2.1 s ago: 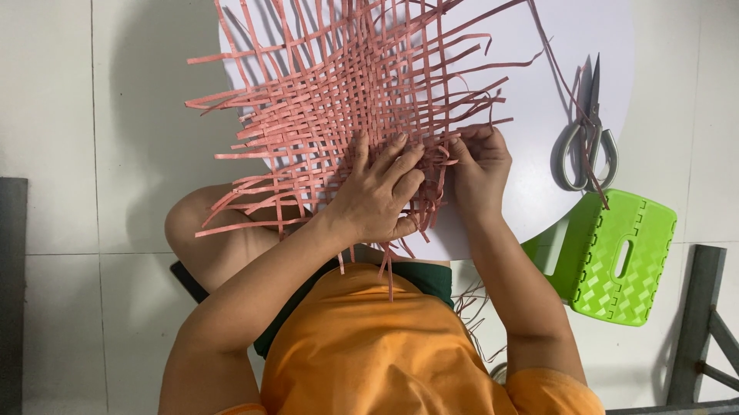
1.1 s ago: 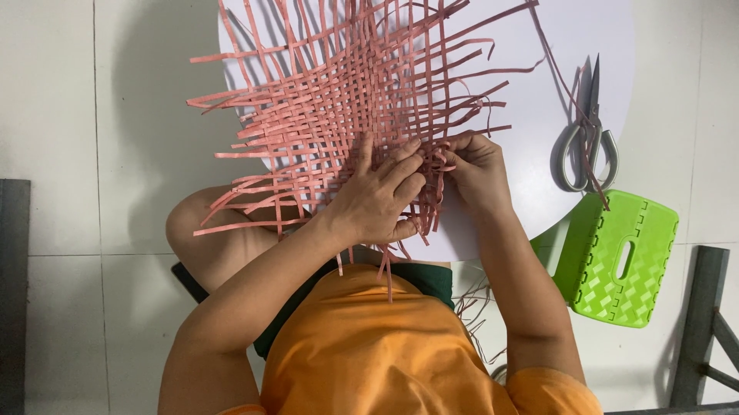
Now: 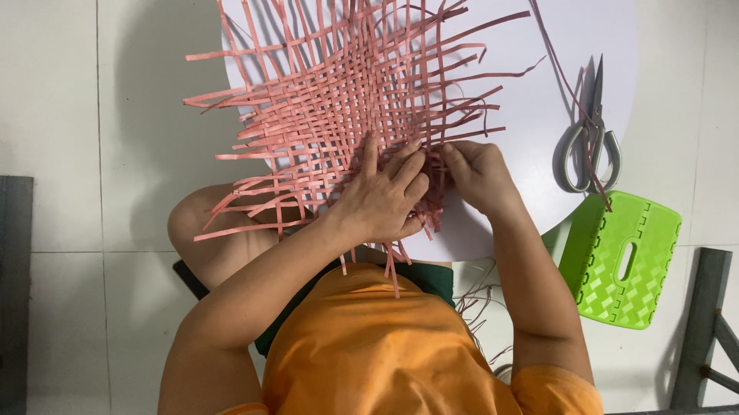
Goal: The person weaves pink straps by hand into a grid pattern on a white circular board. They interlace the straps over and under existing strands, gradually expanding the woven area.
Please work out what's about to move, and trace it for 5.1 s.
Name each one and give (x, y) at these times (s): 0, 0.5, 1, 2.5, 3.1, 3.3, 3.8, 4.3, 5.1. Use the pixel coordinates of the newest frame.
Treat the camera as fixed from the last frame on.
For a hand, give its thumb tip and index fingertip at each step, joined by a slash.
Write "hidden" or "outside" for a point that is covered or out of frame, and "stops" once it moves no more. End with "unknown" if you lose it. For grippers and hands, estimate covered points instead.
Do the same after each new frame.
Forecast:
left hand: (420, 215)/(418, 183) (424, 215)/(417, 180) (427, 213)/(422, 174) (426, 220)/(427, 184) (424, 225)/(425, 188) (429, 229)/(425, 194) (425, 227)/(423, 196) (422, 178)/(421, 166) (409, 139)/(395, 144)
right hand: (447, 150)/(441, 161) (452, 156)/(449, 151) (440, 162)/(445, 146) (477, 144)/(473, 145) (462, 150)/(453, 150) (459, 149)/(446, 147) (450, 150)/(445, 148) (450, 149)/(443, 144) (448, 143)/(438, 138)

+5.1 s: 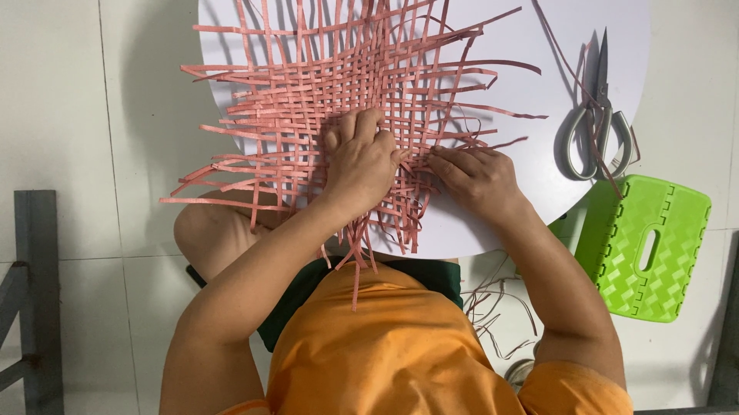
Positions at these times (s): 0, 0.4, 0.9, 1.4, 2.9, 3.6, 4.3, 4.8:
left hand: (402, 156)/(387, 158) (401, 154)/(386, 152) (410, 167)/(421, 167) (403, 167)/(416, 167) (409, 171)/(420, 172) (423, 168)/(427, 175) (424, 167)/(423, 175) (419, 170)/(414, 179)
right hand: (437, 166)/(428, 159) (438, 166)/(425, 159) (447, 166)/(429, 160) (434, 178)/(429, 171) (437, 172)/(434, 170) (474, 163)/(474, 162) (467, 179)/(468, 175) (442, 161)/(437, 156)

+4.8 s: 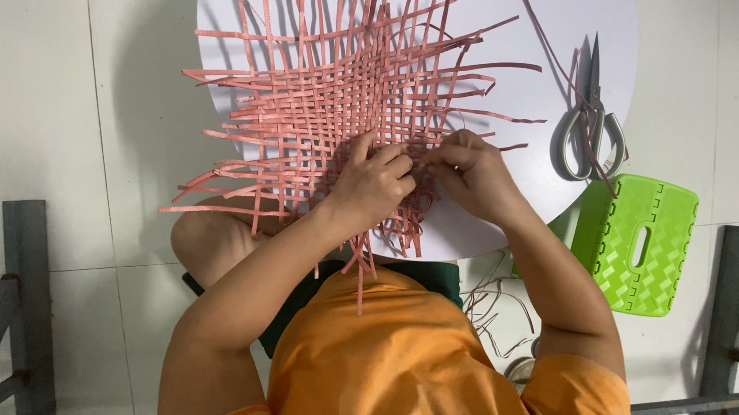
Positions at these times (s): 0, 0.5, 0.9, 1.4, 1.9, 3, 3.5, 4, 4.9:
left hand: (409, 174)/(404, 182) (408, 182)/(406, 181) (408, 182)/(406, 182) (409, 182)/(405, 185) (407, 183)/(407, 181) (408, 180)/(410, 180) (409, 181)/(419, 172) (410, 182)/(416, 176) (411, 184)/(412, 179)
right hand: (431, 165)/(426, 160) (428, 148)/(423, 143) (437, 165)/(431, 163) (434, 168)/(423, 163) (433, 162)/(423, 157) (435, 163)/(430, 164) (478, 189)/(478, 186) (436, 177)/(428, 168) (446, 160)/(444, 160)

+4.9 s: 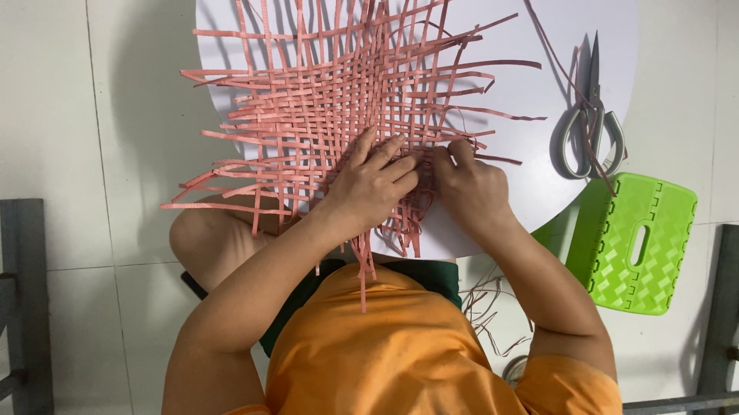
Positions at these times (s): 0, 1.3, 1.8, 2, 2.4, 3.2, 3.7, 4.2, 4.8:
right hand: (446, 157)/(444, 157) (453, 164)/(451, 163) (445, 160)/(442, 155) (444, 162)/(443, 157) (443, 160)/(443, 152) (440, 165)/(437, 157) (443, 161)/(441, 157) (463, 165)/(447, 163) (458, 162)/(454, 162)

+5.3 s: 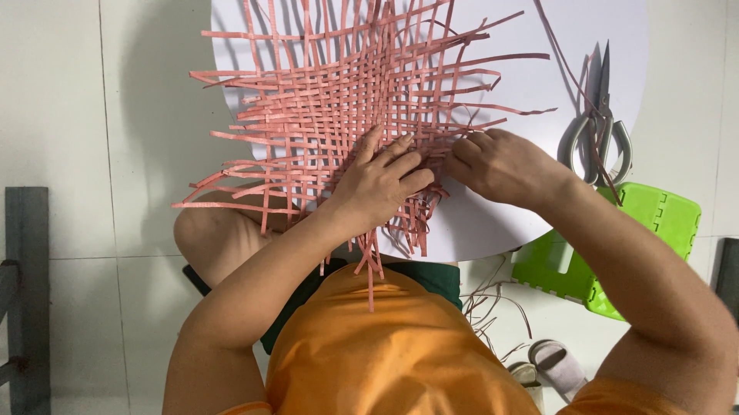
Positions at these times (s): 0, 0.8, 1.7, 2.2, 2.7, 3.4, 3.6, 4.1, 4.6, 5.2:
left hand: (413, 177)/(430, 177) (405, 187)/(421, 183) (406, 185)/(423, 181) (405, 187)/(419, 185) (414, 192)/(418, 183) (413, 192)/(419, 183) (411, 190)/(420, 184) (405, 184)/(421, 182) stops
right hand: (456, 165)/(459, 166) (443, 168)/(443, 164) (448, 170)/(454, 172) (447, 174)/(452, 174) (442, 173)/(449, 174) (442, 171)/(448, 173) (443, 173)/(442, 170) (445, 170)/(439, 168) stops

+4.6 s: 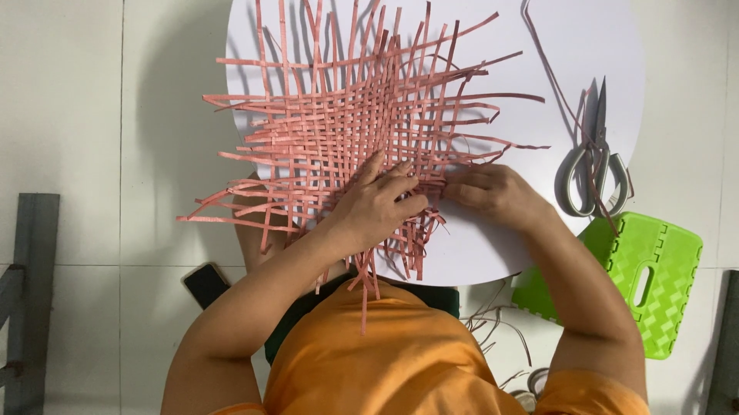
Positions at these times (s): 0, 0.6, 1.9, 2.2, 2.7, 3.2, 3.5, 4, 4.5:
left hand: (406, 202)/(422, 205) (403, 200)/(422, 202) (411, 210)/(420, 204) (418, 209)/(423, 204) (415, 212)/(419, 208) (412, 200)/(414, 208) (419, 173)/(413, 170) (422, 173)/(415, 176) (410, 168)/(406, 164)
right hand: (449, 193)/(438, 193) (452, 193)/(441, 189) (444, 190)/(446, 189) (444, 191)/(444, 193) (447, 194)/(447, 194) (440, 187)/(428, 182) (435, 187)/(426, 182) (434, 188)/(427, 184) (425, 214)/(414, 185)

